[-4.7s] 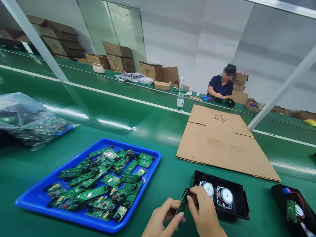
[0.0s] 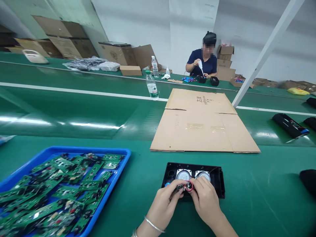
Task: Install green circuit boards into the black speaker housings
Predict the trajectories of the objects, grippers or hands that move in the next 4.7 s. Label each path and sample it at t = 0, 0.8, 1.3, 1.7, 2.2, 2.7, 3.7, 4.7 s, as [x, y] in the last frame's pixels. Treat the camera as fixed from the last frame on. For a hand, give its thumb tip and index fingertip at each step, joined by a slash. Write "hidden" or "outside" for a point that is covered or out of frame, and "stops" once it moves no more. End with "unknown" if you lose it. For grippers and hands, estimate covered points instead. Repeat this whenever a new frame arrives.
green circuit board: [180, 188] [175, 191] [180, 183] [181, 182] [183, 181] [186, 184] [184, 178] hidden
black speaker housing: [194, 180] [194, 180] [194, 180] [194, 180] [194, 180] [194, 180] [192, 178] [293, 176]
left hand: [182, 189]/[189, 184] [178, 191]/[178, 181] [181, 184]/[180, 176] [182, 184]/[181, 170] [185, 182]/[186, 173] [185, 185]/[192, 179] [189, 181]/[184, 176] [193, 131]/[192, 130]
right hand: [191, 187]/[187, 185] [197, 181]/[191, 179] [194, 185]/[188, 184] [193, 185]/[188, 187] [193, 186]/[189, 191] [193, 185]/[190, 187] [202, 202]/[199, 165] unknown

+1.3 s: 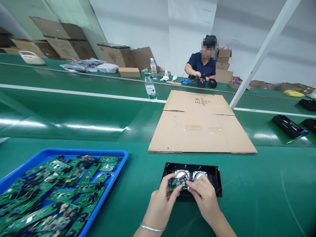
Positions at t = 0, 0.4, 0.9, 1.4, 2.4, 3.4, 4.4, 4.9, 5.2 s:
black speaker housing: [192, 180] [192, 180] [192, 180] [192, 180] [190, 179] [280, 173] stops
black speaker housing: [201, 82] [201, 82] [201, 82] [201, 82] [201, 82] [201, 82] [202, 132] [201, 184] [199, 185]
left hand: [179, 185]/[178, 177] [179, 185]/[178, 172] [182, 183]/[183, 174] [183, 186]/[190, 180] [186, 182]/[182, 177] [191, 132]/[190, 131] [183, 146]/[183, 144] [172, 194]/[176, 197] [127, 174]/[140, 166]
right hand: [191, 186]/[185, 185] [190, 186]/[186, 188] [191, 187]/[187, 193] [191, 186]/[188, 188] [199, 203]/[196, 166] unknown

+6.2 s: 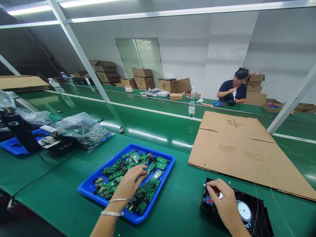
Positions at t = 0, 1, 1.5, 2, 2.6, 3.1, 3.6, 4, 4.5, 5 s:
green circuit board: hidden [192, 191] [200, 193] [201, 194] [203, 194] [199, 208] [217, 212] [218, 195] [216, 193] [215, 193]
left hand: [148, 175]/[147, 177] [195, 195]/[187, 184] [202, 202]/[190, 201] [203, 202]/[198, 194] [200, 199]/[197, 201] [201, 213]/[198, 196] [222, 219]/[218, 205] [222, 200]/[218, 186] [218, 197]/[215, 184] [217, 197]/[214, 183]
right hand: [207, 185]/[205, 189] [204, 198]/[202, 204] [207, 197]/[204, 205] [209, 196]/[204, 202] [208, 199]/[202, 205] [210, 201]/[205, 204] [229, 198]/[226, 200] [228, 197]/[225, 201] [231, 192]/[229, 197] [226, 196]/[225, 203]

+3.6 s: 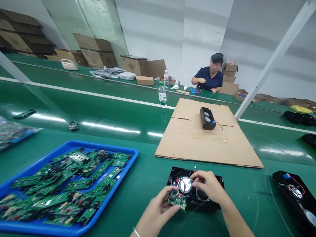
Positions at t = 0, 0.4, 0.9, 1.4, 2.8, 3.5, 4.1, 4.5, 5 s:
green circuit board: [177, 199] [181, 183] [180, 181] [179, 182] [183, 184] [181, 185] [180, 184] [183, 184] [181, 188]
left hand: [181, 205]/[180, 192] [184, 187]/[183, 174] [181, 185]/[181, 172] [180, 185]/[180, 171] [182, 186]/[186, 178] [181, 186]/[185, 180] [183, 185]/[180, 183] [185, 186]/[181, 184] [183, 188]/[185, 187]
right hand: [193, 183]/[189, 185] [193, 182]/[189, 186] [197, 176]/[195, 181] [191, 181]/[190, 188] [190, 185]/[188, 189] [189, 186]/[189, 184] [193, 184]/[189, 187] [191, 181]/[190, 186] [191, 187]/[187, 177]

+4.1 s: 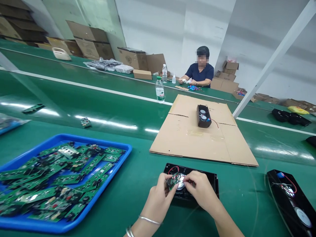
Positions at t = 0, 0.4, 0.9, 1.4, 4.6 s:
left hand: [177, 182]/[174, 180] [178, 184]/[175, 181] [176, 186]/[179, 184] [177, 187]/[180, 183] [159, 160]/[162, 154]
right hand: [187, 181]/[183, 184] [186, 178]/[184, 183] [185, 184]/[181, 174] [184, 185]/[182, 181] unknown

